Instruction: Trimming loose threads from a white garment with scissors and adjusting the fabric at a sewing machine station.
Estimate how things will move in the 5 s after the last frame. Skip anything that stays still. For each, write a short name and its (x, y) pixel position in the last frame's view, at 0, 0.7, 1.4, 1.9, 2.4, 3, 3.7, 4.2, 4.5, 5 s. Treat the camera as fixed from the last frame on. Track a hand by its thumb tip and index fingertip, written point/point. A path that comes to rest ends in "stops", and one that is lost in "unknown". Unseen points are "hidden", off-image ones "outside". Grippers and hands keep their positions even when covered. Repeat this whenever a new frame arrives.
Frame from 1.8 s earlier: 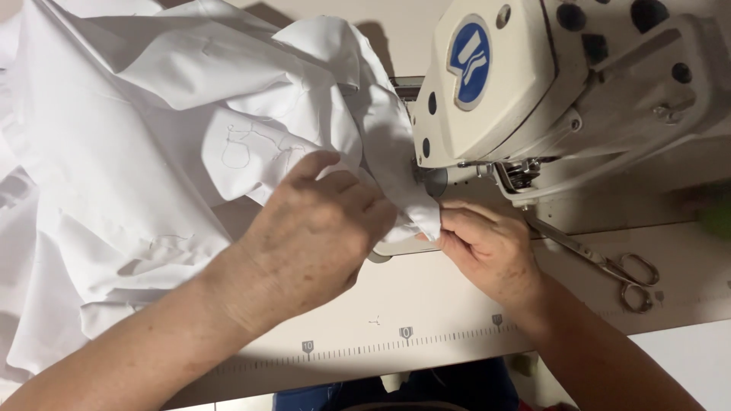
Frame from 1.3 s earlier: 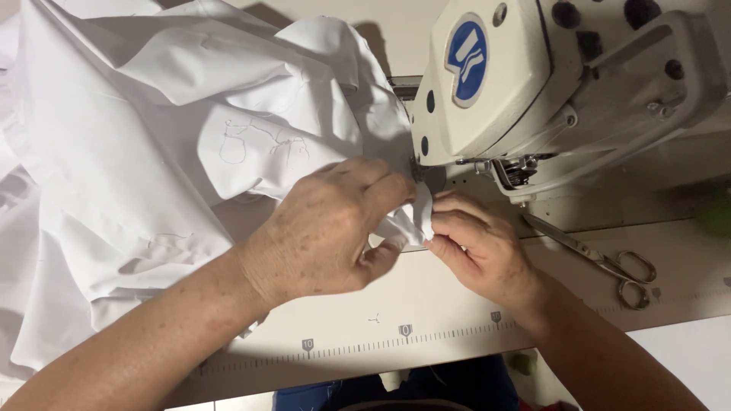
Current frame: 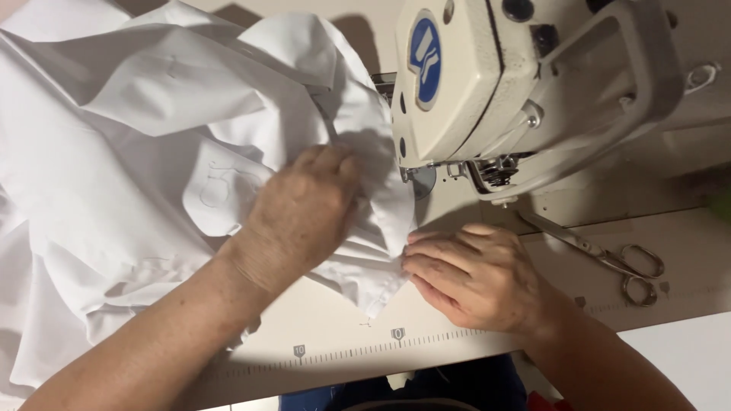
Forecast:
left hand: (361, 196)/(357, 177) (396, 227)/(408, 205) (398, 215)/(408, 196) (328, 208)/(354, 187) (398, 212)/(406, 208) (399, 220)/(396, 221) (390, 192)/(394, 188) (394, 213)/(393, 221) (398, 218)/(395, 222) (386, 230)/(392, 227)

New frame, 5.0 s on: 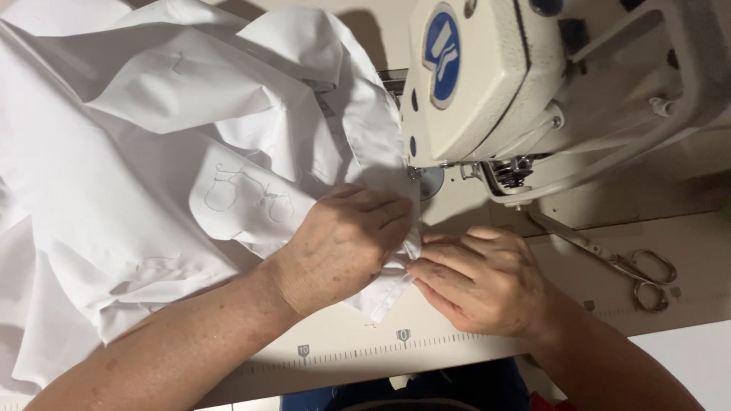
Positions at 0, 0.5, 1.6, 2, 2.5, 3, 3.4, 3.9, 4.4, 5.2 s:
white garment: (191, 166) (187, 167) (185, 160) (186, 160) (182, 158) (188, 152) (180, 156) (180, 161) (188, 170) (176, 198)
left hand: (395, 228)/(401, 225) (392, 219)/(400, 220) (403, 213)/(396, 225) (400, 213)/(407, 208) (401, 205)/(410, 195) (403, 289)/(405, 225) (356, 276)/(393, 242) (359, 248)/(355, 268) (373, 301)/(386, 249) (380, 257)/(404, 266)
right hand: (413, 270)/(413, 265) (413, 264)/(413, 258) (413, 249)/(409, 249) (413, 250)/(414, 250) (417, 239)/(408, 237) (455, 230)/(431, 222) (449, 220)/(421, 223) (429, 231)/(429, 225) (426, 236)/(423, 222) (530, 253)/(534, 233)

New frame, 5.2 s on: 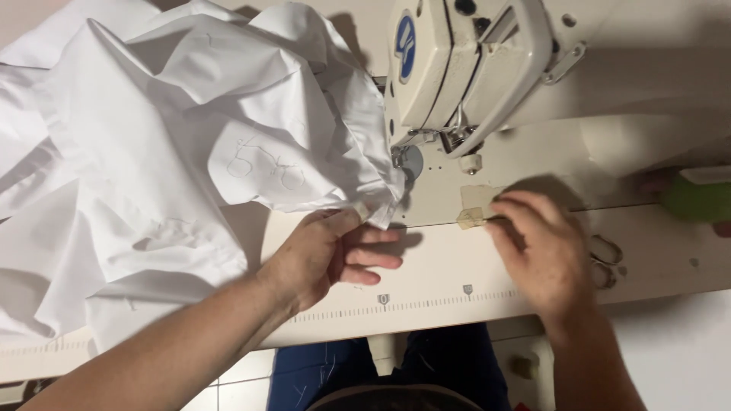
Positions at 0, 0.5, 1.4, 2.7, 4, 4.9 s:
white garment: (200, 154) (191, 141) (193, 134) (196, 135) (195, 131) (189, 130)
metal scissors: (594, 260) (594, 260) (594, 260) (594, 260) (594, 260) (422, 250)
left hand: (361, 214)/(382, 228) (343, 179)/(376, 192) (353, 189)/(358, 200) (364, 213)/(360, 192) (376, 187)/(378, 188) (367, 177)/(377, 194)
right hand: (491, 224)/(494, 207) (396, 194)/(402, 178) (392, 192)/(396, 182) (383, 209)/(373, 204) (473, 222)/(482, 189) (391, 193)/(382, 195)

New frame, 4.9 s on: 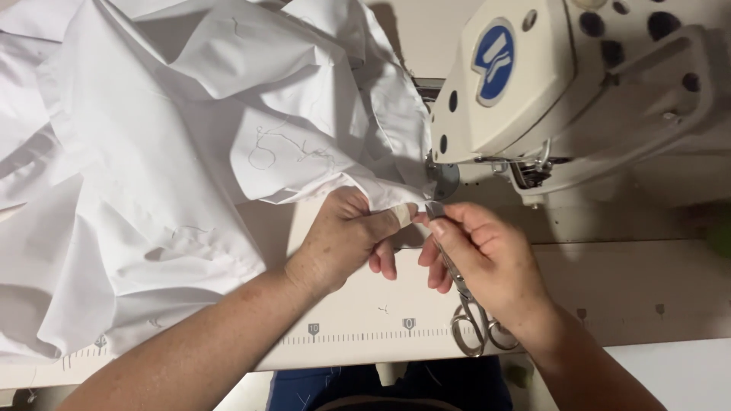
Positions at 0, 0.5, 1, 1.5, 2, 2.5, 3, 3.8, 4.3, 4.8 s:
metal scissors: (459, 283) (459, 283) (459, 285) (458, 281) (461, 283) (467, 303) (470, 287) (466, 283) stops
left hand: (414, 208)/(421, 225) (412, 213)/(425, 221) (412, 214)/(428, 216) (413, 222)/(430, 214) (425, 220)/(437, 226) (417, 227)/(429, 243) (420, 208)/(428, 219) (394, 221)/(424, 217) (394, 223)/(427, 216) (397, 226)/(426, 222)

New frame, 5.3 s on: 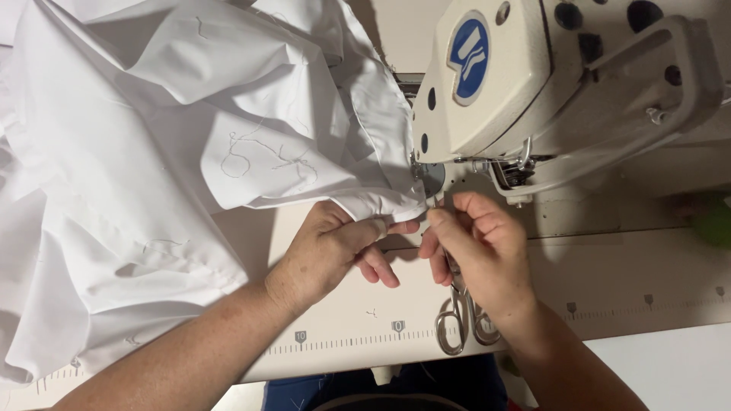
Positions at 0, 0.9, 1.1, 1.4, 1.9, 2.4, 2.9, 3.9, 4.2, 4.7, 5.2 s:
metal scissors: (457, 282) (460, 288) (457, 289) (465, 293) (460, 293) (536, 247) (561, 214) stops
left hand: (377, 234)/(404, 233) (381, 237)/(406, 237) (379, 238)/(403, 240) (377, 238)/(401, 237) (382, 240)/(405, 240) (380, 243)/(409, 244) (393, 244)/(416, 242) (398, 208)/(411, 229) (396, 205)/(407, 225) (398, 222)/(409, 236) (394, 233)/(397, 245)
right hand: (435, 213)/(432, 217) (422, 219)/(422, 221) (420, 220)/(421, 225) (435, 217)/(436, 225) (428, 217)/(426, 224) (529, 169)/(534, 188) (417, 217)/(425, 207) (409, 231)/(425, 233) (411, 233)/(423, 231) (421, 223)/(431, 231) (412, 247)/(423, 245)

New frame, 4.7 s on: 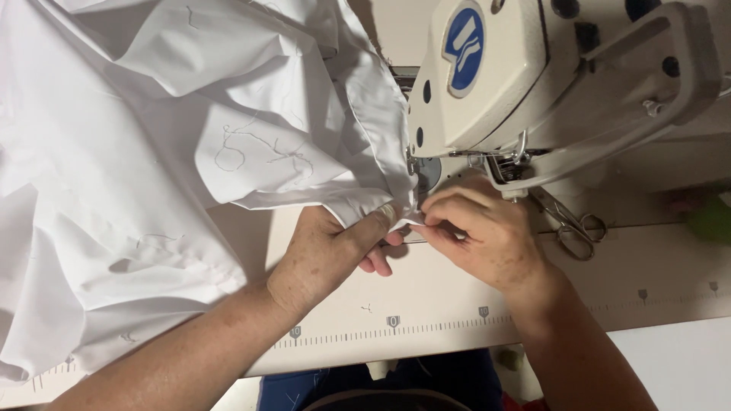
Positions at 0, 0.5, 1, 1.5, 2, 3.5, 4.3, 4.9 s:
white garment: (192, 142) (191, 143) (191, 139) (193, 140) (196, 138) (202, 149) (196, 158) (195, 157)
left hand: (390, 217)/(402, 231) (386, 228)/(389, 240) (383, 229)/(396, 236) (404, 235)/(402, 241) (388, 237)/(394, 250) (389, 239)/(404, 229) (383, 243)/(406, 224) (389, 252)/(408, 222)
right hand: (414, 218)/(424, 226) (405, 242)/(415, 240) (424, 208)/(414, 210) (418, 236)/(407, 226) (427, 200)/(408, 171) (408, 245)/(414, 230) (426, 193)/(420, 185) (413, 202)/(413, 196)

